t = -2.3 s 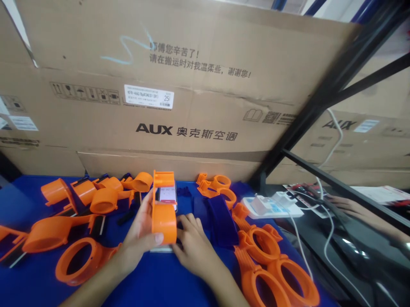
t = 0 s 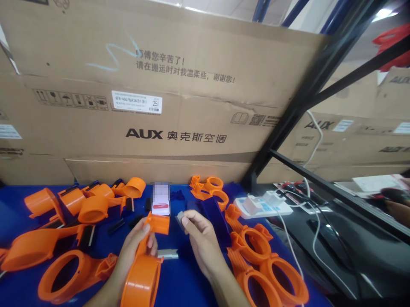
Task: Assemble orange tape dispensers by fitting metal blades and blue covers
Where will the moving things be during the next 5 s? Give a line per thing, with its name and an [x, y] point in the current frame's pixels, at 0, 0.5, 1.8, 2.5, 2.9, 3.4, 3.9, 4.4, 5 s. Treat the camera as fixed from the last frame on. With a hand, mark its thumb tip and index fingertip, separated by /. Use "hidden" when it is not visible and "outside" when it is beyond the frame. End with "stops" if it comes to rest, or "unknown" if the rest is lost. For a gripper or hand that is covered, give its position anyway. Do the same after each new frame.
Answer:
orange tape dispenser body: [145, 264] [146, 265] [141, 269] [138, 267] [137, 266] [138, 270] [148, 267] [146, 271] [117, 246]
serrated metal blade: [182, 221] [180, 217] [177, 224] [178, 223] [177, 223] [178, 226] [165, 214] [159, 216] [132, 199]
left hand: [151, 221]/[151, 229] [153, 223]/[154, 228] [156, 225]/[157, 232] [149, 220]/[147, 246] [145, 216]/[144, 247] [153, 223]/[152, 238] [152, 222]/[153, 228] [153, 222]/[156, 230] [125, 203]/[123, 223]
right hand: [184, 216]/[183, 219] [178, 218]/[185, 219] [176, 224]/[176, 232] [176, 222]/[176, 235] [176, 223]/[179, 237] [176, 227]/[181, 241] [180, 221]/[174, 219] [173, 227]/[164, 219] [151, 245]/[145, 238]

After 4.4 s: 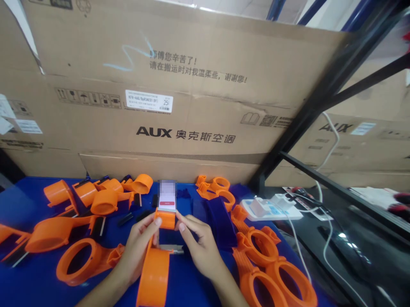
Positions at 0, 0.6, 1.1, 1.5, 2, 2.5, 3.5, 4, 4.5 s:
orange tape dispenser body: [154, 262] [127, 237] [143, 245] [154, 267] [151, 264] [146, 255] [147, 255] [147, 251] [147, 249]
serrated metal blade: [167, 211] [141, 194] [154, 201] hidden hidden hidden hidden hidden hidden
black plastic clip: hidden [154, 223] [178, 215] [171, 221] [163, 219] [158, 212] [158, 213] [148, 206] [149, 205]
small blue side cover: [184, 194] [184, 194] [184, 194] [184, 194] [184, 194] hidden hidden [174, 201] [173, 204]
left hand: [161, 216]/[163, 225] [135, 197]/[132, 216] [150, 205]/[147, 221] [170, 223]/[172, 215] [163, 217]/[162, 223] [156, 210]/[153, 222] [156, 211]/[154, 219] [148, 205]/[147, 222] [148, 205]/[148, 218]
right hand: [180, 223]/[171, 215] [158, 239]/[152, 231] [180, 219]/[177, 212] [177, 227]/[170, 219] [177, 231]/[169, 225] [185, 201]/[183, 186] [185, 204]/[188, 199] [167, 202]/[166, 201] [166, 204]/[166, 195]

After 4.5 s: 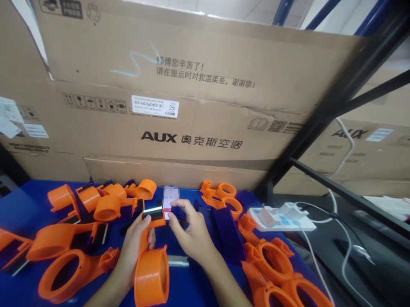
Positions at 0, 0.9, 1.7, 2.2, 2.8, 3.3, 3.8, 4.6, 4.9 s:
orange tape dispenser body: [151, 263] [155, 266] [156, 264] [160, 261] [157, 279] [164, 274] [161, 272] [158, 268] [159, 269]
black plastic clip: [153, 214] [150, 217] [149, 217] [149, 216] [159, 229] hidden hidden hidden hidden
small blue side cover: [179, 214] [165, 219] [162, 219] [162, 220] [169, 237] [165, 227] [162, 224] [158, 220] [160, 220]
long curved blue cover: [206, 223] [206, 223] [206, 223] [206, 223] [206, 223] [206, 223] [203, 218] [199, 211] [201, 216]
left hand: [152, 214]/[152, 227] [159, 222]/[156, 219] [158, 221]/[154, 223] [158, 220]/[155, 227] [165, 234]/[172, 221] [170, 235]/[172, 218] unknown
right hand: [172, 214]/[171, 204] [169, 223]/[162, 200] [167, 223]/[162, 212] [167, 224]/[158, 213] [169, 224]/[162, 210] [165, 225]/[168, 208] [185, 206]/[182, 204] [200, 217]/[201, 201] [207, 225]/[208, 206]

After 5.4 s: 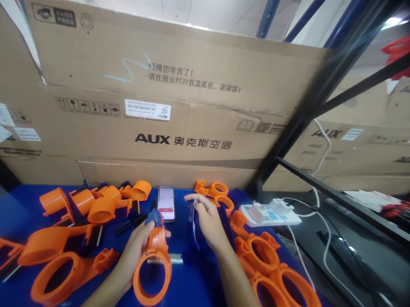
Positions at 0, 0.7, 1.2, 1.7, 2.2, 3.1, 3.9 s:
orange tape dispenser body: [153, 265] [149, 261] [148, 251] [152, 244] [153, 248] [138, 225] [136, 227]
small blue side cover: [154, 218] [146, 216] [143, 212] [143, 210] [149, 212] hidden hidden
long curved blue cover: [195, 227] [166, 242] [157, 229] [163, 224] [164, 225] [157, 234] [154, 236]
left hand: [155, 220]/[163, 224] [152, 217]/[164, 212] [147, 215]/[150, 208] [147, 214]/[145, 207] [151, 217]/[149, 208] [151, 226]/[142, 206] [147, 228]/[140, 209]
right hand: [195, 202]/[185, 197] [163, 212]/[158, 210] [153, 229]/[153, 207] [160, 220]/[168, 197] [156, 223]/[163, 201] [148, 244]/[155, 213] [146, 247]/[155, 213]

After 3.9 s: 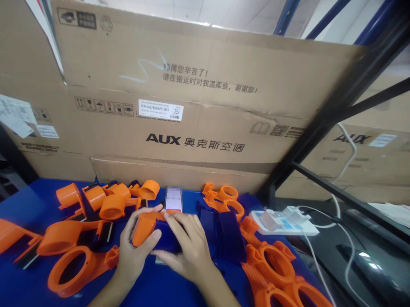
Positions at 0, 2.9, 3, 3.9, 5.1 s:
orange tape dispenser body: [147, 227] [35, 209] stops
orange tape dispenser body: [225, 206] [231, 209] [230, 209] [229, 206] [165, 235]
left hand: [158, 228]/[151, 209] [103, 216]/[105, 205] [115, 237]/[119, 220] [186, 277]/[192, 280] [176, 265]/[170, 223]
right hand: [157, 248]/[167, 214] [209, 202]/[213, 193] [206, 202]/[212, 196] [213, 200]/[214, 196] [167, 245]/[169, 238]

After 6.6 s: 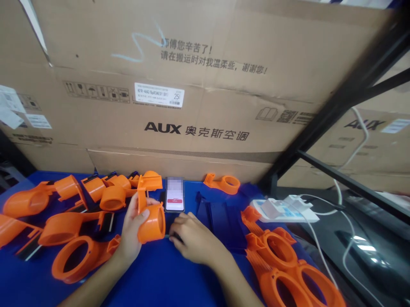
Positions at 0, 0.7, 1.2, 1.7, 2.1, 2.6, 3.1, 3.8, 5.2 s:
orange tape dispenser body: [150, 212] [151, 215] [150, 219] [150, 237] [153, 240] [151, 235] [149, 233] [158, 248] [157, 247]
serrated metal blade: hidden hidden hidden [168, 233] [172, 232] [169, 232] [171, 227] [185, 203] [185, 203]
stack of metal blades: hidden [170, 233] [168, 234] [171, 236] [174, 239] [176, 245] [175, 231] stops
left hand: [149, 207]/[150, 200] [150, 206]/[150, 200] [152, 205]/[151, 202] [154, 204]/[157, 197] [156, 206]/[156, 193] [152, 203]/[153, 191] [151, 202]/[152, 191] [158, 209]/[159, 198] [157, 207]/[160, 199]
right hand: [173, 236]/[172, 239] [176, 232]/[174, 234] [176, 231]/[175, 234] [177, 233]/[176, 236] [178, 230]/[177, 230] [176, 248]/[175, 238] [173, 233]/[172, 236] [187, 203]/[183, 204] [186, 202]/[183, 204]

